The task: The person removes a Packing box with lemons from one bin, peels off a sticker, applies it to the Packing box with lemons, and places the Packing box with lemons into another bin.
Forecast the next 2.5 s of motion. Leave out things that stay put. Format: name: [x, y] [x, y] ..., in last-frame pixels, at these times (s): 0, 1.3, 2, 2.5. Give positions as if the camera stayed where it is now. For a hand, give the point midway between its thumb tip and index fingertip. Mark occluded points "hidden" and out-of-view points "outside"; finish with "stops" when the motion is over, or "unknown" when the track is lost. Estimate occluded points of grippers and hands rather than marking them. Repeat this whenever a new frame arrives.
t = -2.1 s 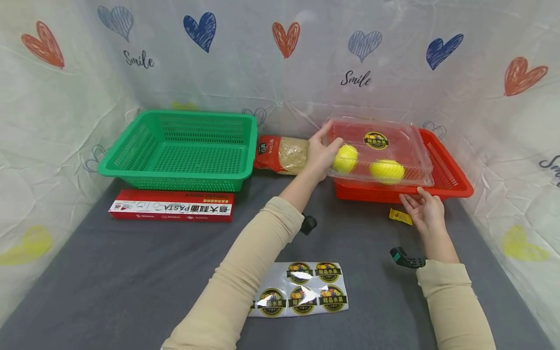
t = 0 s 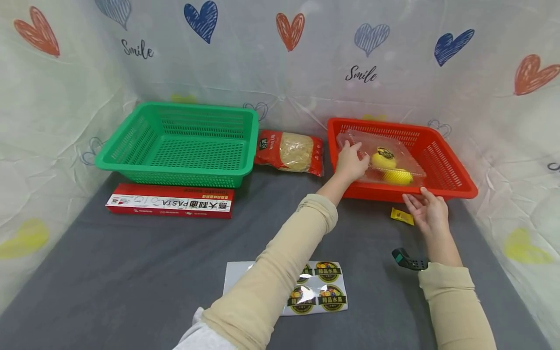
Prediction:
left hand: [365, 147] [364, 165] [370, 164] [367, 159]

